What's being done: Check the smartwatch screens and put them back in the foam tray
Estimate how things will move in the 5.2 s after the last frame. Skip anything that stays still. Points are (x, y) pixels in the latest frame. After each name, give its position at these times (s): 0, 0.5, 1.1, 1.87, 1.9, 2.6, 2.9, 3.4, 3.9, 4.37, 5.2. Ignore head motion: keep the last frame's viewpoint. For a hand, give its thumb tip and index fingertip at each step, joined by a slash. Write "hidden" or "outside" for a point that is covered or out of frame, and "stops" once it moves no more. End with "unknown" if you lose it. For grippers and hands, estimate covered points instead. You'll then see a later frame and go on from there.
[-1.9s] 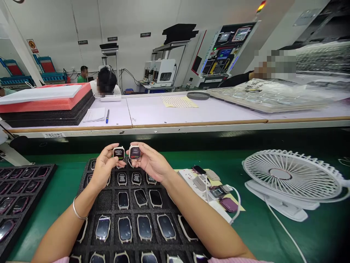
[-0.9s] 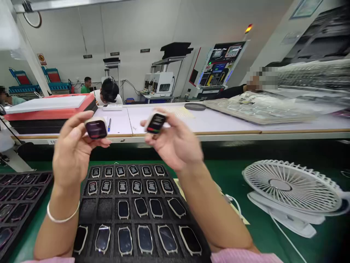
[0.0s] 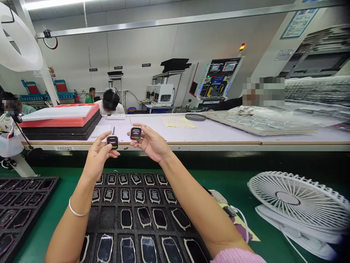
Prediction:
silver-cased smartwatch: (112, 142) (112, 142) (122, 152) (126, 168) (126, 168) (129, 170) stops
silver-cased smartwatch: (136, 134) (136, 133) (142, 155) (139, 169) (139, 169) (141, 170) stops
left hand: (113, 144)/(111, 132) (118, 149)/(110, 130) (127, 163)/(121, 140) (131, 174)/(126, 160) (131, 174)/(127, 160) (129, 173)/(130, 162) (128, 172)/(129, 162) (130, 172)/(131, 164) (131, 171)/(131, 165) (130, 173)/(130, 165) (131, 174)/(131, 165)
right hand: (139, 127)/(134, 125) (138, 141)/(134, 125) (146, 154)/(138, 145) (140, 177)/(136, 162) (140, 177)/(136, 162) (141, 176)/(138, 163) (143, 179)/(138, 163) (139, 172)/(138, 165) (139, 172)/(138, 165) (142, 177)/(138, 165) (141, 177)/(138, 166)

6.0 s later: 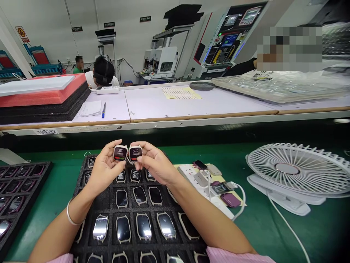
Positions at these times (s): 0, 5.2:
silver-cased smartwatch: (120, 153) (109, 168)
silver-cased smartwatch: (135, 153) (187, 187)
left hand: (128, 162)/(121, 142) (118, 188)/(109, 160)
right hand: (136, 160)/(131, 146) (184, 197)/(155, 162)

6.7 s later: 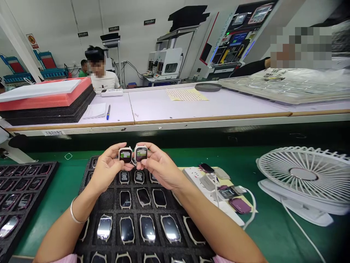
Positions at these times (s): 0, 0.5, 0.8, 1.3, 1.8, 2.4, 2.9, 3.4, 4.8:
silver-cased smartwatch: (125, 155) (127, 156) (125, 153) (115, 113) (106, 82) (105, 89) (117, 141) (119, 140) hidden
silver-cased smartwatch: (141, 153) (142, 154) (141, 151) (136, 109) (127, 77) (129, 84) (134, 140) (136, 139) hidden
left hand: (127, 160)/(126, 144) (127, 158)/(127, 145) (124, 157)/(126, 142) (114, 121)/(115, 100) (113, 94)/(104, 61) (116, 97)/(105, 68) (124, 147)/(119, 127) (123, 145)/(120, 127) unknown
right hand: (140, 162)/(137, 146) (138, 157)/(137, 147) (139, 157)/(137, 144) (139, 97)/(133, 98) (127, 82)/(124, 65) (127, 97)/(124, 72) (135, 147)/(129, 130) (137, 147)/(132, 129) unknown

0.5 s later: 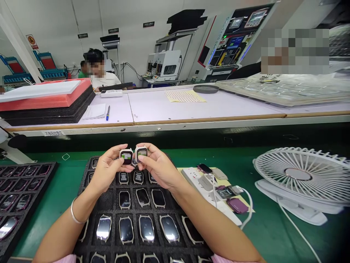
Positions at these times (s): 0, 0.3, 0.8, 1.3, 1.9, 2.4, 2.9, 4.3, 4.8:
silver-cased smartwatch: (126, 156) (125, 154) (115, 114) (107, 84) (106, 90) (116, 142) (119, 140) hidden (122, 153)
silver-cased smartwatch: (141, 154) (140, 151) (136, 110) (128, 79) (129, 86) (133, 141) (136, 140) hidden (136, 150)
left hand: (126, 158)/(126, 145) (123, 157)/(125, 142) (114, 122)/(115, 101) (114, 96)/(104, 63) (116, 98)/(105, 70) (123, 147)/(118, 128) (122, 146)/(120, 128) unknown
right hand: (137, 157)/(137, 148) (138, 158)/(137, 145) (139, 98)/(132, 99) (128, 84)/(124, 67) (127, 98)/(125, 74) (134, 147)/(129, 131) (136, 148)/(131, 130) unknown

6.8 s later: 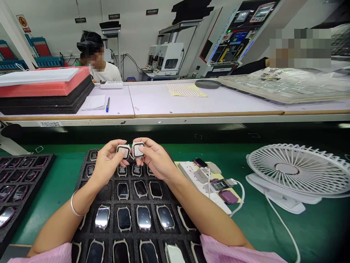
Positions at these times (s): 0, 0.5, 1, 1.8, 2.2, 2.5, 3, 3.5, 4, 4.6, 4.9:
left hand: (128, 150)/(126, 143) (127, 151)/(125, 142) (129, 154)/(125, 138) (126, 152)/(125, 139) (125, 153)/(125, 140) (126, 150)/(124, 144) (128, 154)/(123, 139) (127, 154)/(122, 137) (127, 150)/(122, 140) (126, 155)/(122, 137) (124, 147)/(124, 141)

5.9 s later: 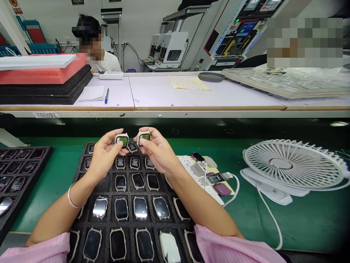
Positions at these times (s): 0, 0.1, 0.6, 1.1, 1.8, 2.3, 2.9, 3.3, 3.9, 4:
silver-cased smartwatch: (122, 140) (122, 140) (123, 142) (122, 139) (119, 143) (102, 155) (105, 177) (88, 175) stops
silver-cased smartwatch: (144, 139) (144, 139) (144, 140) (143, 138) (141, 140) (117, 162) hidden hidden hidden hidden
silver-cased smartwatch: (120, 183) (120, 183) (120, 183) (120, 183) (120, 183) (120, 183) (120, 183) (123, 183) (118, 158) (115, 154)
silver-cased smartwatch: (138, 180) (138, 180) (138, 180) (138, 180) (138, 180) (138, 180) (138, 180) (136, 180) (133, 155) (134, 148)
left hand: (124, 142)/(123, 130) (124, 144)/(123, 130) (123, 140)/(124, 132) (124, 146)/(122, 127) (126, 144)/(122, 136) (103, 166)/(100, 152) (106, 182)/(107, 172) (125, 186)/(122, 180) (123, 163)/(122, 158) (122, 158)/(120, 150)
right hand: (139, 139)/(140, 131) (139, 138)/(140, 131) (139, 138)/(139, 133) (137, 147)/(140, 130) (143, 136)/(137, 132) (116, 172)/(112, 155) (123, 171)/(124, 167) (134, 183)/(140, 178) (132, 155)/(134, 153) (131, 148)/(130, 145)

